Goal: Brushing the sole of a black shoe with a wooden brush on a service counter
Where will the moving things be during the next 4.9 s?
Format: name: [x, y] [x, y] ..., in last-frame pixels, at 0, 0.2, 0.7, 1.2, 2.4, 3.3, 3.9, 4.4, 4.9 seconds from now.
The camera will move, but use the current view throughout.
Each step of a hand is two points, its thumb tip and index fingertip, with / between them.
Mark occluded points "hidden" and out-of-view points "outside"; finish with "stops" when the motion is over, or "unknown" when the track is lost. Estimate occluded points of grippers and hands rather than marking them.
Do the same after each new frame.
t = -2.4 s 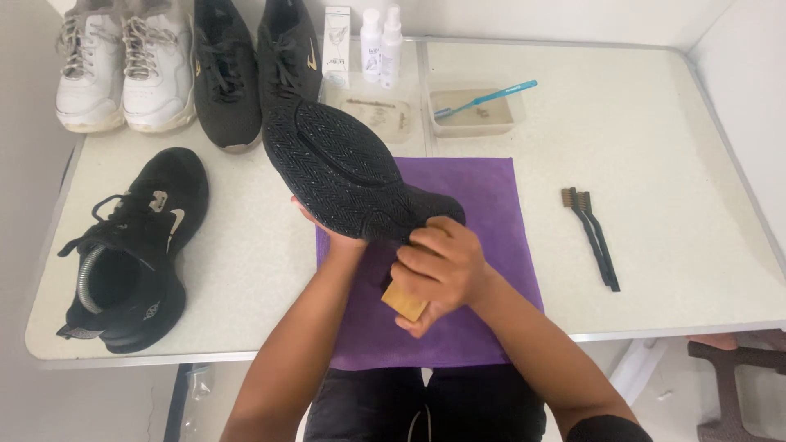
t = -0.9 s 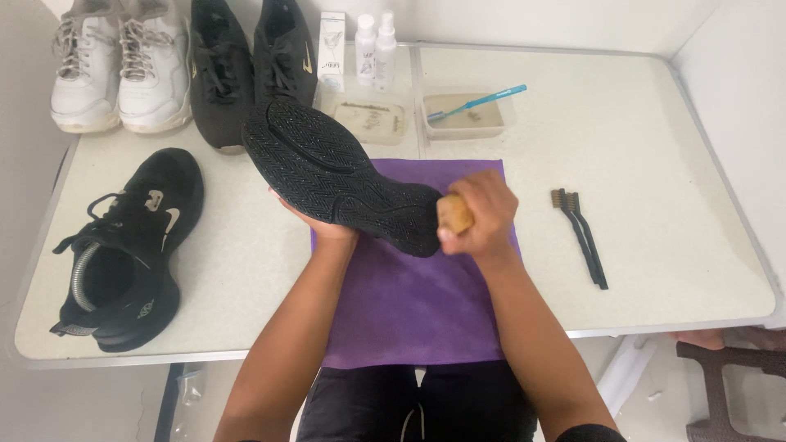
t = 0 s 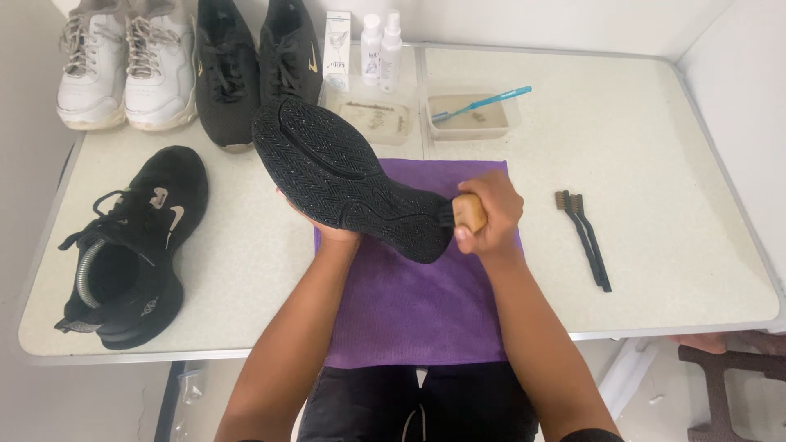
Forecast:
wooden block brush: [465, 212] [467, 215] [468, 209] [470, 206] [470, 201] [472, 193] stops
right hand: [450, 233]/[459, 188] [450, 238]/[460, 189] [456, 229]/[462, 188] [460, 225]/[464, 185] [461, 218]/[464, 182] [470, 202]/[467, 173] [471, 194]/[464, 173] [475, 188]/[464, 173] [479, 185]/[463, 175]

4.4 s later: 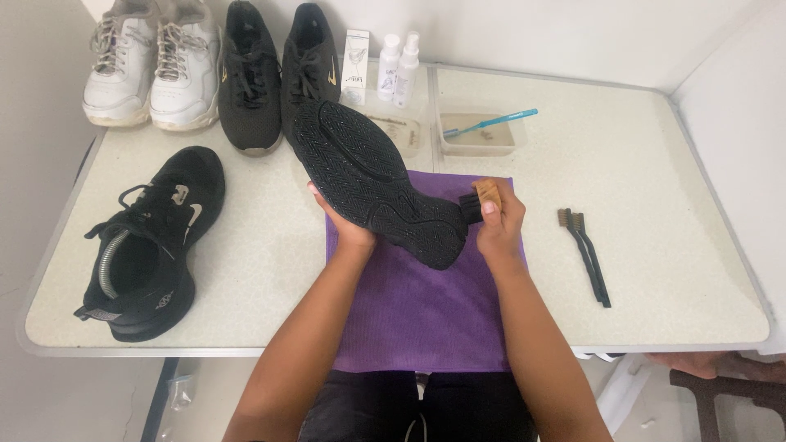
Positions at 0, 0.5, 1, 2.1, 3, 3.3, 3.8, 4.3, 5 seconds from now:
wooden block brush: [483, 199] [479, 203] [484, 200] [491, 208] stops
right hand: [486, 199]/[474, 185] [489, 196]/[472, 188] [490, 198]/[473, 188] [496, 218]/[476, 194] [490, 221]/[478, 192] [492, 221]/[480, 192] [492, 220]/[479, 193] [493, 216]/[481, 190] [494, 210]/[480, 189]

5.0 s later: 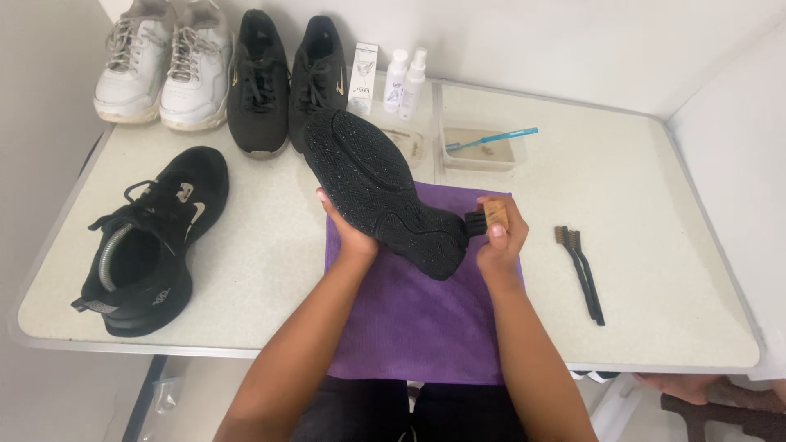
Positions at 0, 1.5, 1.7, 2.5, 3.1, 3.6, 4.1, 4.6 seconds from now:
black sneaker: [376, 193] [389, 189] stops
left hand: [315, 187]/[350, 162] [337, 190]/[366, 163] [341, 191]/[370, 163] [338, 194]/[370, 169] [336, 189]/[368, 165] [340, 192]/[376, 190] [341, 196]/[377, 190] [340, 197]/[382, 191]
right hand: [492, 221]/[479, 200] [494, 212]/[474, 200] [495, 212]/[474, 200] [495, 210]/[474, 199] stops

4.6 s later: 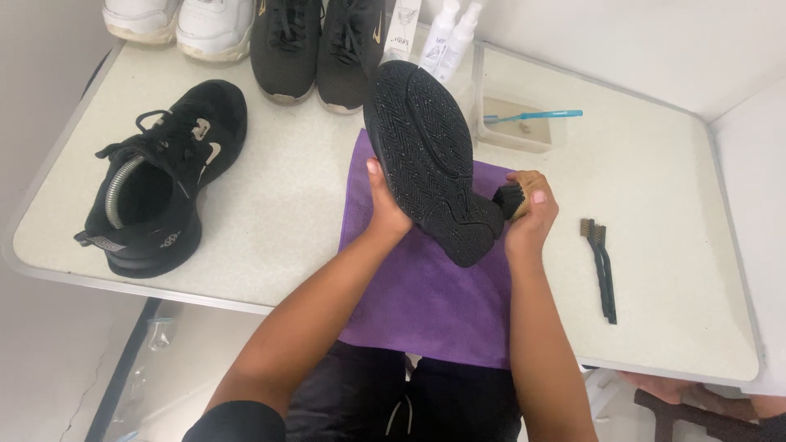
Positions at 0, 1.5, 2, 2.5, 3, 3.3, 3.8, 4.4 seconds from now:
left hand: [372, 161]/[419, 160] [373, 162]/[418, 147] [380, 160]/[418, 153] [376, 161]/[418, 144] [377, 161]/[417, 157] [382, 165]/[417, 168] [380, 168]/[426, 164] [377, 166]/[426, 163]

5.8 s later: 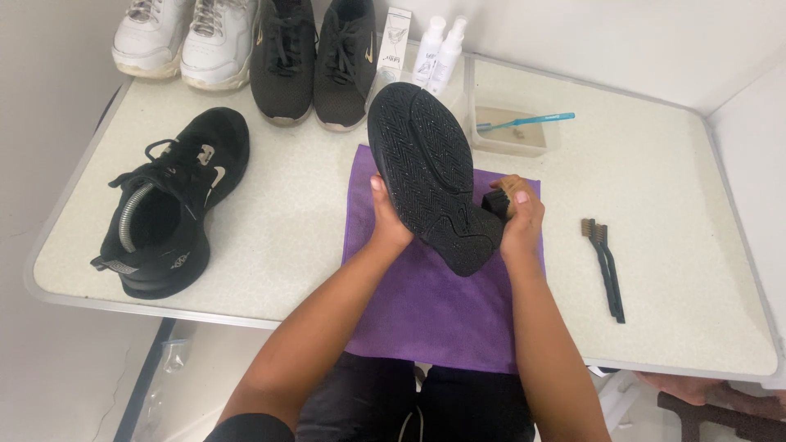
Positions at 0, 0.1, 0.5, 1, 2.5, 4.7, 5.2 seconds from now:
black sneaker: [427, 178] [428, 177] [430, 175] [432, 176] [402, 171] hidden hidden
wooden block brush: [501, 200] [501, 200] [502, 198] [503, 198] [521, 209] [483, 245] [497, 221]
left hand: [373, 178]/[413, 167] [374, 179]/[414, 167] [376, 178]/[409, 172] [379, 173]/[418, 161] [337, 165]/[377, 141] unknown
right hand: [521, 191]/[492, 191] [521, 189]/[493, 193] [520, 189]/[493, 187] [517, 187]/[490, 183] [538, 207]/[510, 191] [463, 268]/[478, 216] [489, 236]/[495, 200]

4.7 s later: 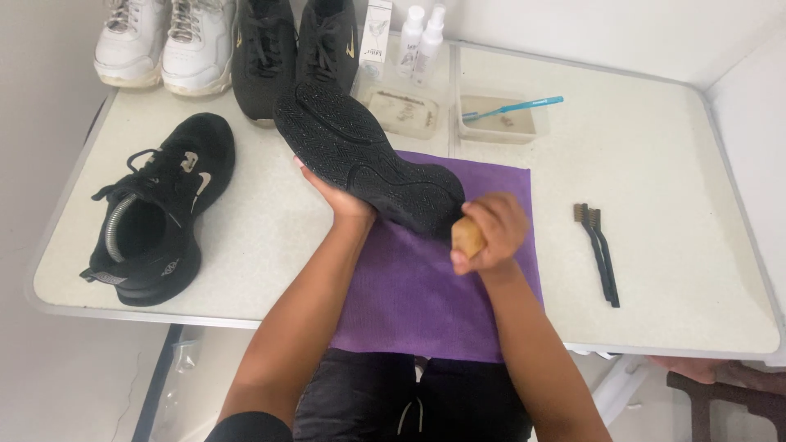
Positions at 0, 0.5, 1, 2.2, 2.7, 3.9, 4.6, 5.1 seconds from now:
wooden block brush: [465, 236] [480, 211] [482, 212] [475, 215] [481, 206] [476, 222] [473, 223] [478, 213]
right hand: [446, 260]/[461, 207] [472, 226]/[479, 190] [470, 230]/[481, 188] [454, 240]/[473, 191] [466, 225]/[480, 187] [461, 243]/[474, 198] [460, 243]/[473, 200] [469, 230]/[476, 195]

